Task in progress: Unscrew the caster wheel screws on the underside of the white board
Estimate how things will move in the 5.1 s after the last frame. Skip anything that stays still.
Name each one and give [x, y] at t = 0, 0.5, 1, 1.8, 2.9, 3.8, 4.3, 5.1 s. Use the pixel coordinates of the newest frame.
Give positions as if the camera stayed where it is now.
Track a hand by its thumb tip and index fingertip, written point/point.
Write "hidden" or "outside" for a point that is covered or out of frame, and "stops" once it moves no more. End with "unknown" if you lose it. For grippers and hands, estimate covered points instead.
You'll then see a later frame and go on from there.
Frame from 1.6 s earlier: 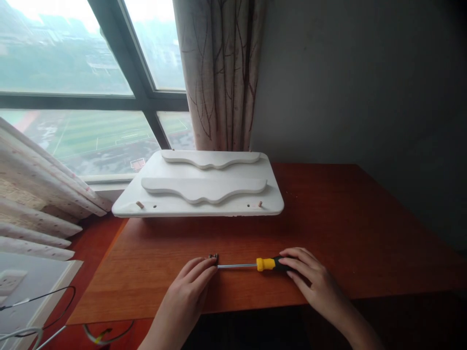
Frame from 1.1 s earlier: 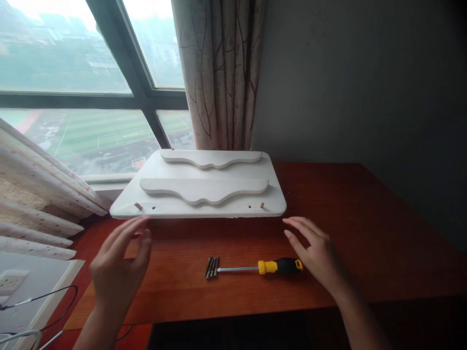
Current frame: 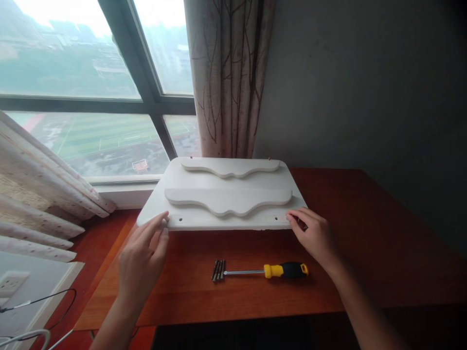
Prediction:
white board with caster wheels: [228, 189] [239, 199] [242, 202] stops
white wavy wooden rail: [231, 168] [231, 168] [231, 168] [231, 168] [243, 178] [242, 165] [242, 160] [242, 158]
left hand: [166, 229]/[168, 213] [175, 252]/[178, 231] [178, 261]/[179, 238] [195, 183]/[196, 175] unknown
right hand: [291, 216]/[287, 218] [311, 234]/[307, 234] [315, 237]/[312, 236] [305, 187]/[304, 178] [288, 178]/[286, 173] [288, 169]/[283, 164] [286, 163]/[283, 158] [286, 161]/[282, 156]

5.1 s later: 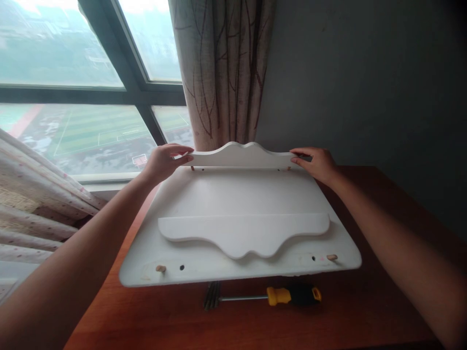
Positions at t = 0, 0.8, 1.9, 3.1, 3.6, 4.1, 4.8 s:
left hand: [195, 159]/[193, 152] [194, 161]/[192, 156] [195, 164]/[193, 160] [195, 167]/[195, 161] [180, 186]/[183, 178] [175, 241]/[176, 235] [176, 237]/[178, 227]
right hand: [293, 159]/[288, 153] [293, 164]/[288, 159] [292, 164]/[288, 158] [290, 167]/[286, 162] [306, 185]/[301, 174] [327, 231]/[322, 220] [322, 229]/[318, 215]

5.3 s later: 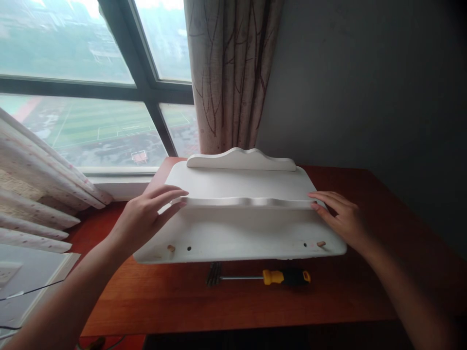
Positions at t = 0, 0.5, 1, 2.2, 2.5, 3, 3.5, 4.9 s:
white wavy wooden rail: [248, 203] [246, 202] [249, 226] [249, 241] [250, 240] [249, 236] [250, 241] [249, 242]
left hand: [183, 206]/[188, 198] [183, 208]/[186, 198] [165, 238]/[171, 222] [162, 254]/[171, 240] [161, 252]/[167, 237] [165, 249]/[169, 233] [167, 252]/[171, 237] [168, 252]/[172, 239]
right hand: [315, 207]/[307, 199] [315, 207]/[307, 200] [334, 233]/[324, 222] [341, 244]/[332, 232] [341, 246]/[332, 235] [338, 244]/[327, 232] [334, 246]/[324, 235] [334, 247]/[324, 236]

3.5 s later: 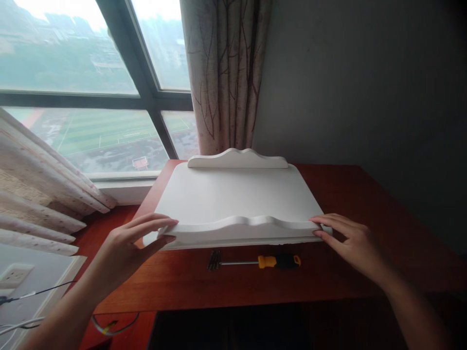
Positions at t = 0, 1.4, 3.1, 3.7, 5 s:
left hand: [173, 236]/[175, 226] [173, 238]/[176, 228] [161, 190]/[162, 189] [174, 187]/[178, 194] [170, 187]/[172, 176]
right hand: [318, 230]/[310, 222] [318, 231]/[310, 222] [314, 194]/[310, 196] [306, 191]/[304, 192] [318, 192]/[307, 182]

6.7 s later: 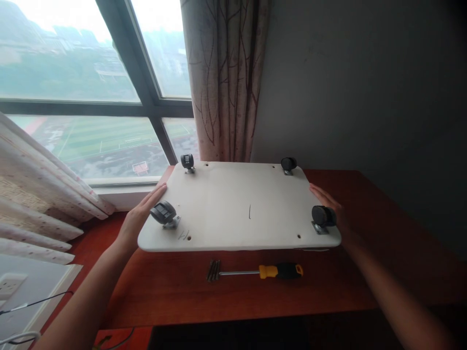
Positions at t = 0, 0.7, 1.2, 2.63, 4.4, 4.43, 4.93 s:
yellow and black screwdriver: [267, 271] [267, 271] [267, 271] [280, 279] [388, 235] [386, 235] [375, 228]
left hand: [164, 211]/[164, 187] [180, 285]/[185, 274] [209, 281]/[214, 274] [223, 273]/[228, 271] [300, 235]/[304, 235] stops
right hand: [317, 205]/[309, 188] [366, 269]/[358, 259] [284, 281]/[276, 266] [296, 278]/[288, 270] [427, 227]/[414, 212] [426, 227]/[413, 212] [394, 216]/[381, 202]

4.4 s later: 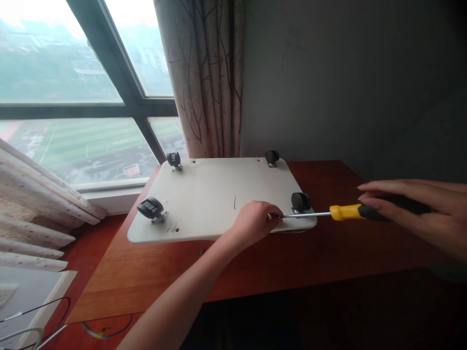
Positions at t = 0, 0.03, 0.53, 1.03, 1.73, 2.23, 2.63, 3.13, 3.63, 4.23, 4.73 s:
yellow and black screwdriver: [343, 212] [341, 212] [325, 205] [313, 199] [299, 191] [302, 190] [303, 191] [296, 194] [294, 197] [297, 201] [295, 196]
left hand: [279, 220]/[283, 221] [279, 221]/[283, 221] [281, 221]/[285, 221] [280, 220]/[283, 221] [275, 218]/[281, 220] [271, 222]/[276, 222] [264, 227]/[270, 227] [260, 238]/[266, 240] [250, 242]/[257, 242] [240, 276]/[250, 276] [230, 282]/[241, 282]
right hand: [370, 202]/[364, 191] [369, 202]/[362, 191] [338, 194]/[331, 183] unknown

